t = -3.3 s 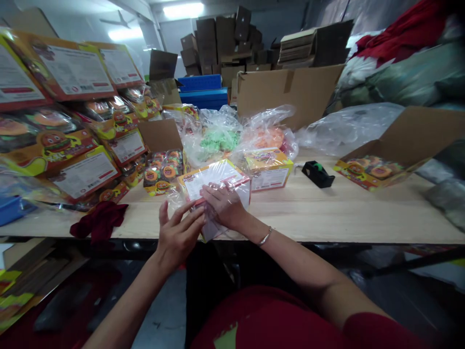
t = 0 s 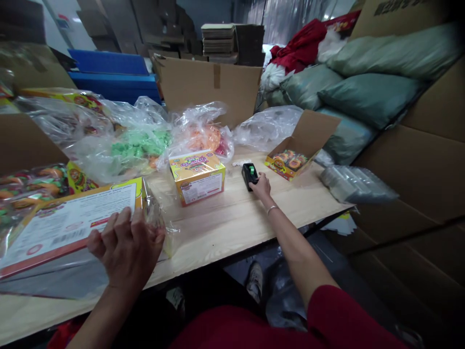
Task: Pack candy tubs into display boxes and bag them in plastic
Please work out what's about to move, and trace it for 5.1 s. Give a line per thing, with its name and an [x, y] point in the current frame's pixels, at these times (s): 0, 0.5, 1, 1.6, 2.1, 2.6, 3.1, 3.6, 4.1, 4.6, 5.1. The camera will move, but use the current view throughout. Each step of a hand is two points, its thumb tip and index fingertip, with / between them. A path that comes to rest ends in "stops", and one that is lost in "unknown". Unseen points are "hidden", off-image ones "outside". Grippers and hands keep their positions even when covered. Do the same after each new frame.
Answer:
plastic-wrapped yellow candy display box: [78, 238] [82, 240] [79, 246] [82, 245] [97, 248] [134, 227] [102, 231] [107, 232] [105, 232] [103, 233] [95, 232]
left hand: [160, 228]/[142, 205] [158, 233]/[140, 208] [156, 236]/[143, 213] [157, 237]/[143, 214] [166, 255]/[147, 224] [47, 311]/[88, 305] [33, 266]/[58, 238] [62, 259]/[85, 236] [63, 259]/[82, 237] [49, 265]/[74, 240] [74, 265]/[72, 246]
right hand: [251, 183]/[259, 173] [255, 180]/[256, 184] [242, 195]/[245, 200] [157, 236]/[167, 244] unknown

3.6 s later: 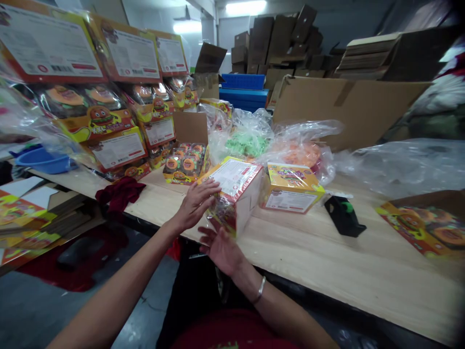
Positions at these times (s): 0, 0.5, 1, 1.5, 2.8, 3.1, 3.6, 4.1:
plastic-wrapped yellow candy display box: [232, 195] [232, 194] [232, 194] [229, 191] [242, 187] [240, 188] [238, 189] [235, 188]
left hand: [213, 198]/[221, 191] [214, 198]/[220, 190] [210, 197]/[217, 190] [215, 204]/[216, 193] [248, 217]/[239, 187] [246, 219]/[234, 191] stops
right hand: [222, 225]/[211, 218] [215, 238]/[216, 223] [218, 263]/[223, 262] [240, 217]/[240, 220] [361, 222]/[363, 225] [352, 227]/[357, 234] [253, 222]/[251, 229] [247, 221]/[248, 231]

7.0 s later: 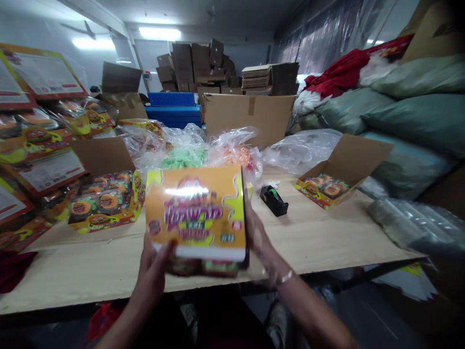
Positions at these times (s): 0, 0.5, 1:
plastic-wrapped yellow candy display box: [197, 219] [225, 165] [227, 167]

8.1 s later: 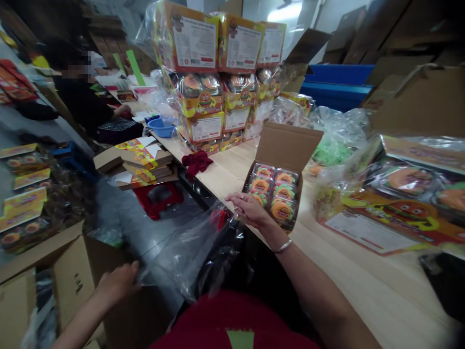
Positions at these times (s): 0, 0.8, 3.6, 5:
open-lid display box of burger candy tubs: [272, 194] [272, 194] [272, 194] [268, 210]
clear plastic bag: [190, 254] [197, 247] [238, 256] [249, 256]
left hand: [146, 271]/[143, 260] [193, 181]/[183, 188] [227, 216]/[224, 214] [238, 190]/[235, 194]
right hand: [229, 199]/[225, 202] [231, 244]/[232, 248] [279, 253]/[281, 268] [317, 177]/[314, 166]

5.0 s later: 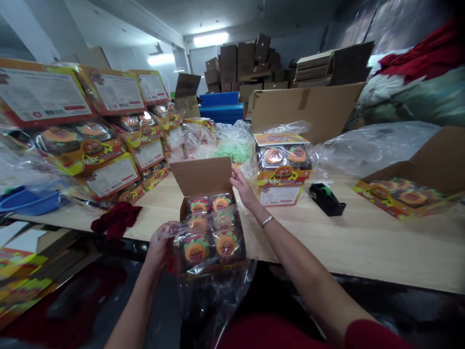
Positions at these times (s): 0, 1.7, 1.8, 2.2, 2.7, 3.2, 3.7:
open-lid display box of burger candy tubs: [209, 229] [211, 232] [212, 233] [213, 231] [227, 246] [221, 238] [220, 239]
clear plastic bag: [214, 286] [213, 290] [214, 292] [216, 286] [229, 286] [223, 280] [223, 272]
left hand: [175, 228]/[175, 233] [180, 220]/[186, 224] [174, 230]/[181, 237] [181, 240]/[178, 247] [196, 250]/[196, 259] [193, 236]/[192, 239] [187, 222]/[183, 223]
right hand: [231, 181]/[227, 173] [248, 251]/[252, 254] [247, 247]/[251, 250] [248, 240]/[252, 247] [255, 247]/[260, 250] [257, 239]/[257, 245] [248, 217]/[247, 217]

